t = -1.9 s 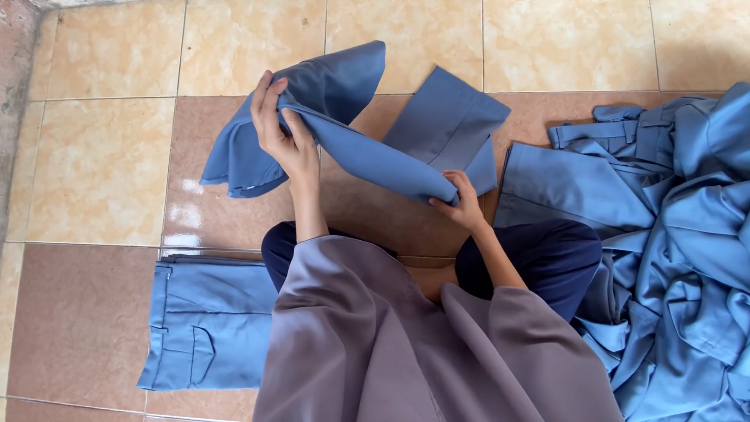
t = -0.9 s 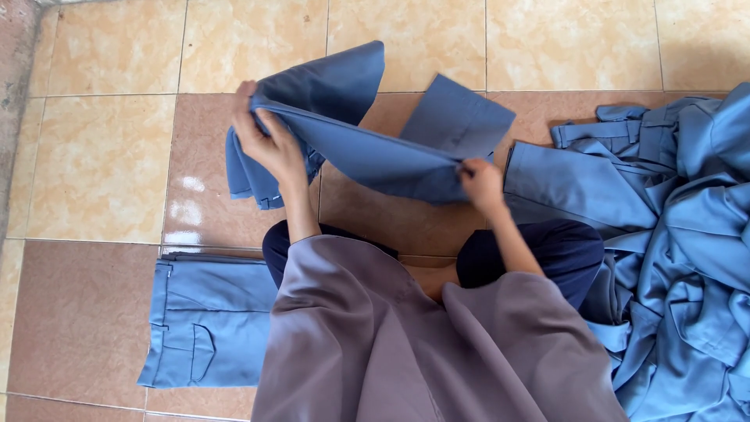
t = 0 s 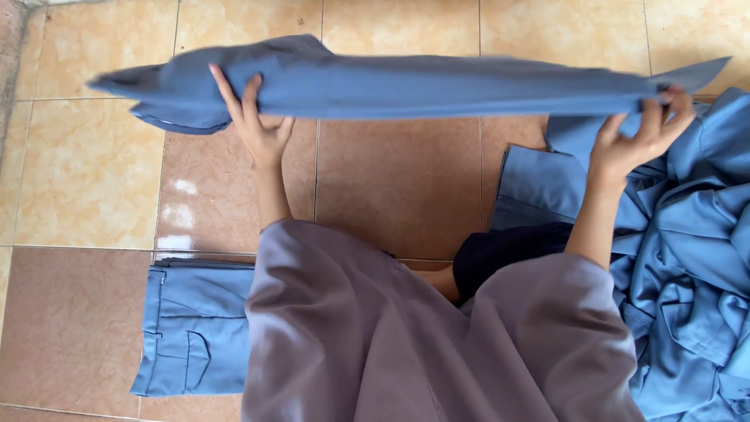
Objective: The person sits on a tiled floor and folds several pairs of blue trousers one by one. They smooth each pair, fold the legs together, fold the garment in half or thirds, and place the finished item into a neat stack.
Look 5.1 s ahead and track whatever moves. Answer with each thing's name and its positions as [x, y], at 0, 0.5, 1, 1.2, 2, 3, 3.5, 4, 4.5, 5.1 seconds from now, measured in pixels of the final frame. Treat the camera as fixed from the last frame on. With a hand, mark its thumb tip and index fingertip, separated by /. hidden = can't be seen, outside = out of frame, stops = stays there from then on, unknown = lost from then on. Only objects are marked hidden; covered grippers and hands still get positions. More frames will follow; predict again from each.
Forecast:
blue trousers: [398, 87] [401, 143] [417, 137] [427, 143] [375, 149] [337, 144] [343, 152] stops
left hand: [296, 106]/[262, 76] [313, 194]/[311, 185] [328, 186]/[328, 173] [344, 192]/[342, 186] [377, 205]/[352, 174] [363, 207]/[342, 172] [371, 212]/[347, 180] [370, 206]/[345, 178] [370, 207]/[346, 179] [376, 216]/[345, 179]
right hand: [638, 108]/[635, 106] [505, 196]/[503, 193] [579, 182]/[586, 176] [572, 184]/[577, 182] [471, 200]/[470, 197] [471, 185]/[482, 174] [459, 196]/[454, 188] [502, 186]/[543, 177] [478, 173]/[487, 165] [520, 161]/[519, 162]

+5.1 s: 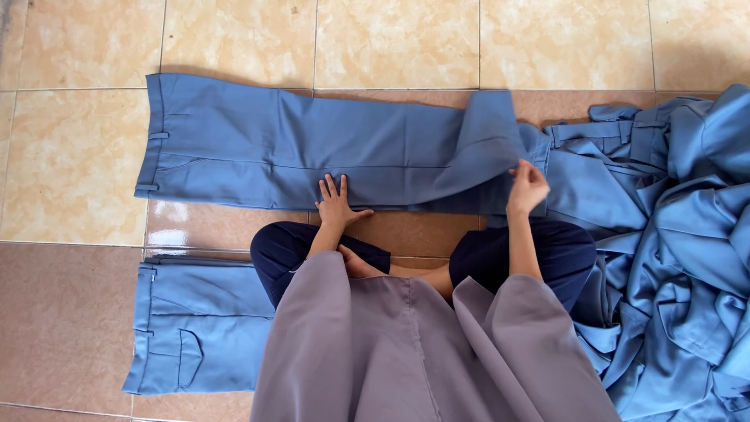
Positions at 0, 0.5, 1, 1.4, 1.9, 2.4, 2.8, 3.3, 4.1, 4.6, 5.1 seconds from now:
blue trousers: [340, 147] [340, 148] [312, 142] [304, 144] [321, 147] [322, 144] [321, 145] [322, 146] [347, 145] [364, 152] [326, 151]
left hand: [373, 213]/[342, 175] [373, 212]/[344, 174] [338, 185]/[312, 169] [336, 190]/[308, 172] [360, 202]/[355, 188] [359, 194]/[356, 191] [360, 206]/[355, 203] [367, 209]/[360, 194] [359, 198]/[358, 195] [374, 199]/[373, 194] [358, 174]/[368, 182]
right hand: [521, 159]/[520, 160] [513, 176]/[547, 180] [484, 180]/[482, 164] [467, 183]/[460, 165] [527, 175]/[531, 172] [525, 179]/[530, 177] [529, 180]/[535, 181] [523, 167]/[527, 176] [538, 178]/[539, 187] [540, 168]/[549, 164] [417, 193]/[411, 178]

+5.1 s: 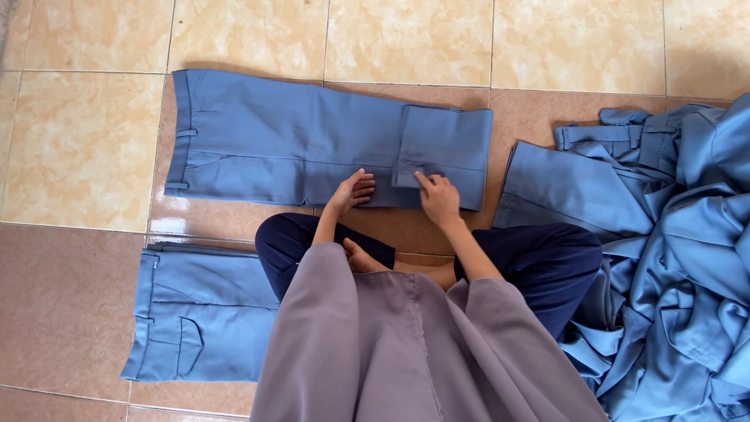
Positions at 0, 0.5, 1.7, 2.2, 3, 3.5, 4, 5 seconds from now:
blue trousers: [332, 143] [318, 140] [357, 142] [440, 153] [428, 153] [402, 153] [391, 152] [401, 143]
left hand: [363, 168]/[372, 176] [362, 177]/[355, 165] [357, 174]/[353, 162] [344, 177]/[318, 167] [362, 168]/[366, 167] [364, 168]/[373, 171] [330, 165]/[327, 160] [367, 174]/[352, 147]
right hand: [421, 189]/[416, 174] [402, 190]/[405, 174] [498, 176]/[499, 176] [554, 159]/[563, 148] [479, 176]/[491, 152] [364, 192]/[363, 177] [394, 183]/[395, 164] [422, 211]/[423, 209]

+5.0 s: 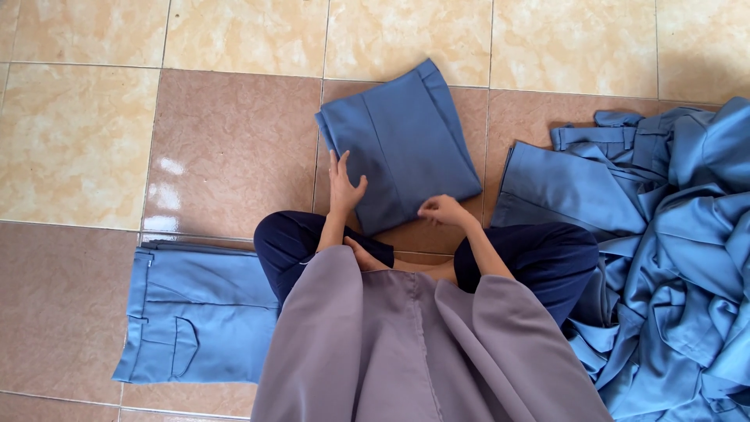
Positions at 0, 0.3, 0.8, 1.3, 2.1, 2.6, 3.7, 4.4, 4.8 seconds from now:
blue trousers: [398, 147] [397, 146] [409, 146] [410, 145] [408, 145] [408, 149] [466, 103] [431, 147] [423, 153]
left hand: [364, 177]/[349, 150] [374, 194]/[351, 199] [356, 177]/[348, 172] [367, 186]/[351, 180] [372, 183]/[360, 172] [363, 189]/[348, 187] [398, 160]/[395, 154] [383, 191]/[365, 179] [368, 187]/[358, 185]
right hand: [418, 213]/[419, 211] [448, 187]/[464, 170] [438, 201]/[451, 198] [441, 199]/[453, 196] [443, 189]/[448, 179] [443, 193]/[455, 188] [397, 163]/[402, 125] [447, 190]/[453, 175] [463, 191]/[487, 184]

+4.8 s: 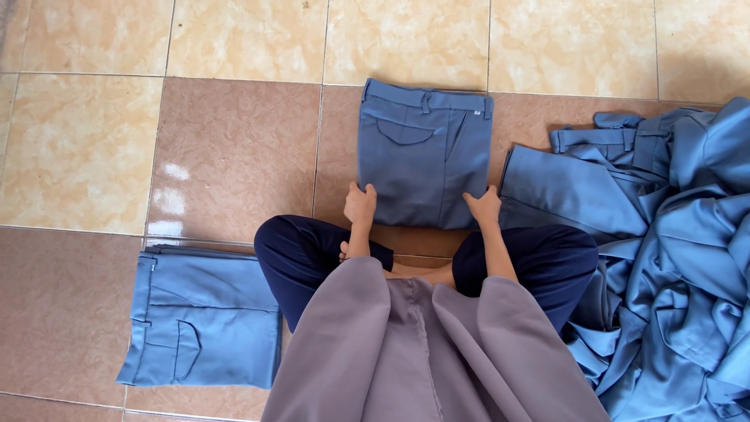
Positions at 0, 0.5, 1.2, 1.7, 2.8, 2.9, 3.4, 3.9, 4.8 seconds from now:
blue trousers: [423, 155] [421, 154] [419, 151] [417, 160] [413, 166] [386, 167] outside outside outside
left hand: [369, 188]/[359, 187] [360, 182]/[355, 177] [357, 177]/[352, 178] [369, 188]/[360, 189] [362, 160]/[364, 158] [342, 159]/[350, 167] [179, 270]/[199, 280] outside [216, 380]/[196, 396]
right hand: [464, 193]/[487, 185] [482, 175]/[488, 176] [476, 179]/[483, 182] [468, 195]/[475, 189] [468, 160]/[476, 164] [461, 159]/[471, 153] [325, 185]/[332, 160] [150, 277]/[148, 261] [240, 282]/[218, 258]

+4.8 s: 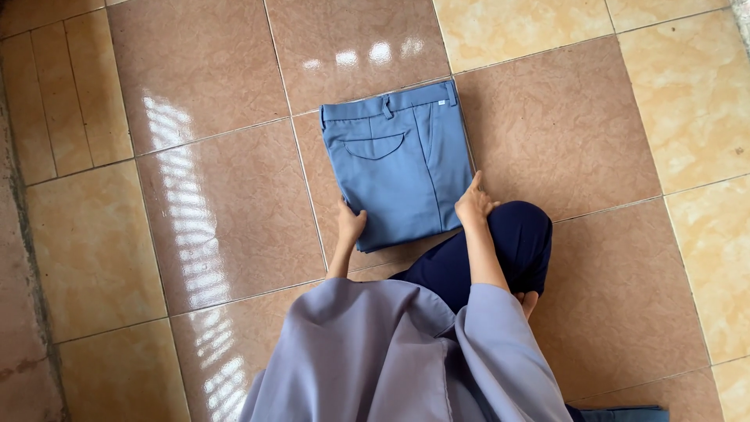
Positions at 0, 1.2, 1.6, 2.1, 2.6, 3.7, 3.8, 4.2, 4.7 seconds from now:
blue trousers: [398, 164] [591, 173] [591, 173] [591, 173] [591, 173] hidden hidden hidden hidden
left hand: [364, 209]/[340, 193] [519, 183]/[514, 149] [550, 204]/[554, 169] [581, 213]/[588, 173] [667, 350]/[695, 316] outside outside outside outside
right hand: [464, 203]/[481, 175] [534, 191]/[559, 173] [563, 210]/[595, 197] [621, 230]/[653, 222] [706, 391]/[743, 404] outside outside outside outside

